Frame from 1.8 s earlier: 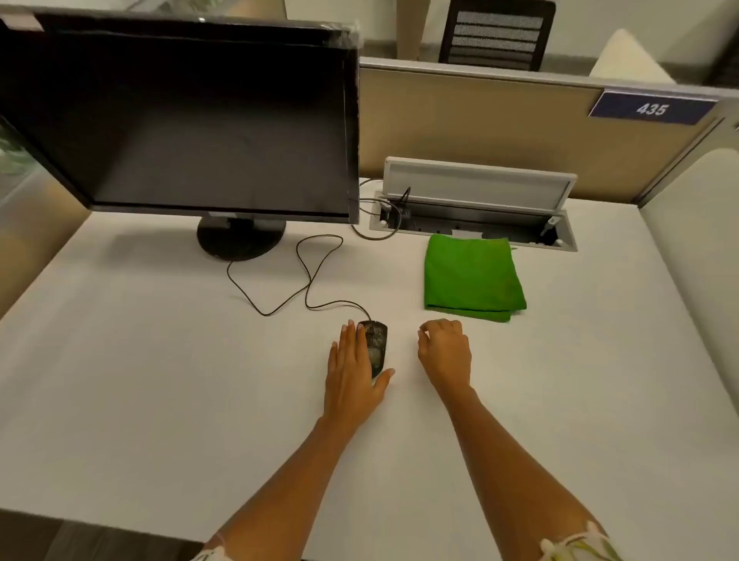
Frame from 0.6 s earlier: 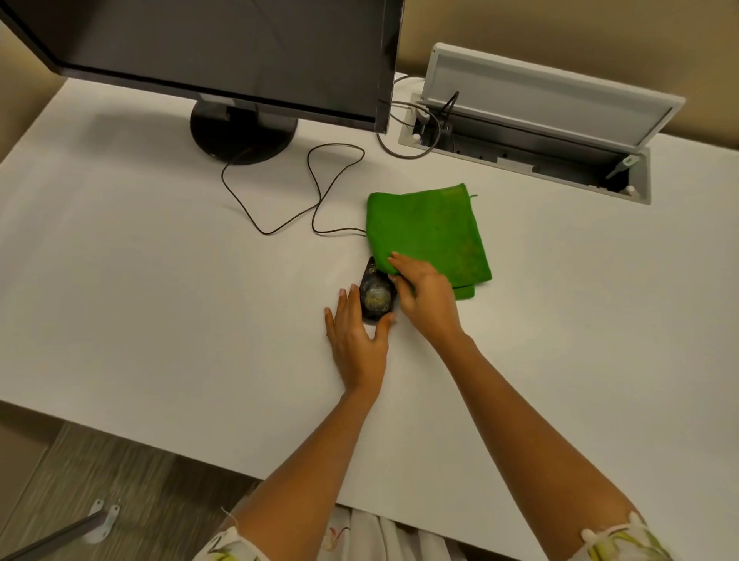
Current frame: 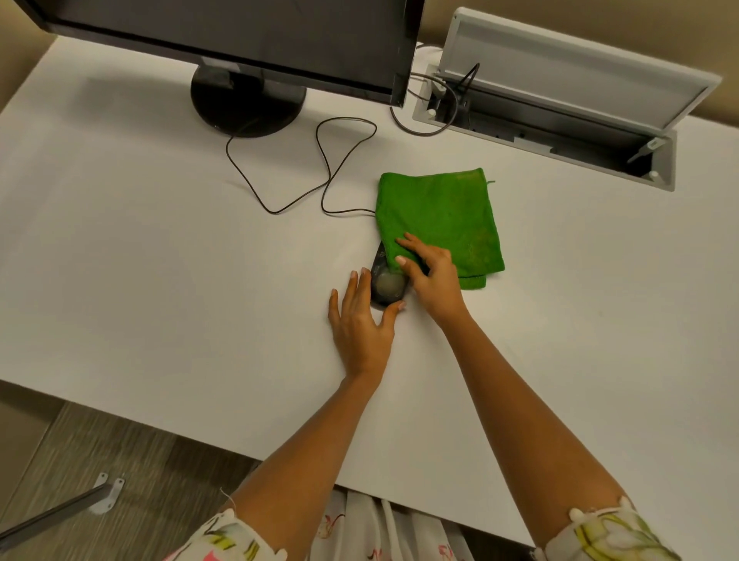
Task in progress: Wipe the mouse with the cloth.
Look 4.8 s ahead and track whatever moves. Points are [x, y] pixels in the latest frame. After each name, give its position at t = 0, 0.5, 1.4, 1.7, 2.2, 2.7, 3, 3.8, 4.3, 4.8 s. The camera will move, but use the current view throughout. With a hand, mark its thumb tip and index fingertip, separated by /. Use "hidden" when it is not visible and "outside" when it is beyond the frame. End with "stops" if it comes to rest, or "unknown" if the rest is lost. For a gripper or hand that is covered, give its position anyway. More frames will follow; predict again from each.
green cloth: [440, 223] [442, 224] [430, 236] [430, 236] [436, 230] [432, 235] [426, 228] [432, 218] [441, 239] [463, 270]
right hand: [399, 260]/[399, 241] [411, 241]/[404, 231] [388, 253]/[388, 251] [377, 251]/[395, 236] [393, 226]/[407, 223] [393, 262]/[388, 251] [400, 257]/[391, 246] [414, 247]/[397, 231] [410, 272]/[400, 249] [454, 292]/[442, 273]

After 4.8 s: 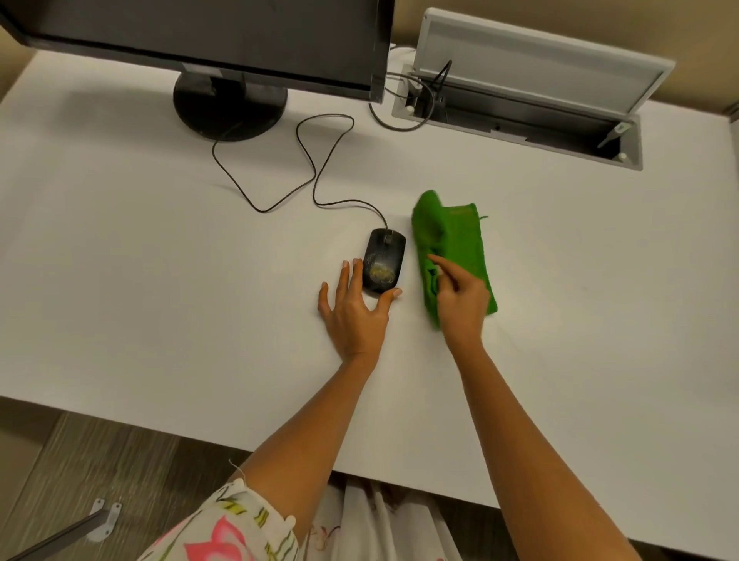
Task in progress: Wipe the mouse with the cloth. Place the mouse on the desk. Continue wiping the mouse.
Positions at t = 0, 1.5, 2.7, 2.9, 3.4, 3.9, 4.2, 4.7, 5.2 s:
green cloth: [450, 251] [409, 306] [407, 313] [407, 315] [402, 307] [424, 330] [432, 333] [416, 255] [420, 238]
black wired mouse: [383, 260] [383, 242] [383, 248] [382, 249] [377, 251] [379, 266] [372, 264] [368, 272] [365, 269]
left hand: [398, 286]/[355, 261] [374, 240]/[387, 230] [372, 247]/[383, 235] [372, 248]/[383, 235] [373, 247]/[382, 235] [370, 247]/[380, 234] [350, 257]/[361, 238] [370, 337]/[365, 285] [385, 340]/[368, 285]
right hand: [443, 275]/[430, 258] [369, 253]/[390, 244] [354, 266]/[398, 260] [357, 283]/[385, 265] [367, 303]/[367, 268] [385, 330]/[391, 293] [411, 319]/[418, 287] [376, 270]/[369, 246] [362, 236]/[369, 222]

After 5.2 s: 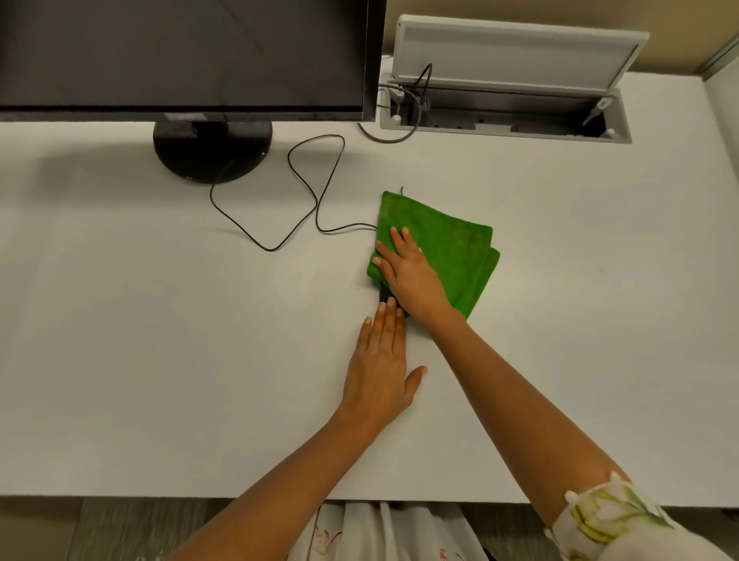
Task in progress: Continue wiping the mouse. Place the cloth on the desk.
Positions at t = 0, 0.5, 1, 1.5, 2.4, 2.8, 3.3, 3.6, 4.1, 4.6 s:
green cloth: [436, 251] [437, 261] [447, 233] [443, 254] [419, 259] [423, 241] [425, 260] [430, 244] [438, 248] [543, 265]
black wired mouse: [390, 293] [384, 297] [401, 282] [395, 285] [388, 295] [388, 283] [386, 297] [392, 285] [397, 280] [401, 280]
left hand: [424, 361]/[396, 308] [428, 361]/[397, 308] [427, 360]/[394, 305] [433, 359]/[397, 305] [429, 359]/[397, 305] [432, 361]/[396, 305] [430, 363]/[400, 307] [431, 363]/[396, 305] [420, 359]/[394, 307] [436, 326]/[425, 287]
right hand: [379, 259]/[381, 242] [377, 273]/[396, 244] [400, 229]/[409, 211] [403, 278]/[405, 253] [393, 288]/[382, 268] [386, 256]/[388, 238] [386, 276]/[384, 260] [396, 255]/[393, 245] [454, 242]/[444, 238] [562, 272]/[550, 259]

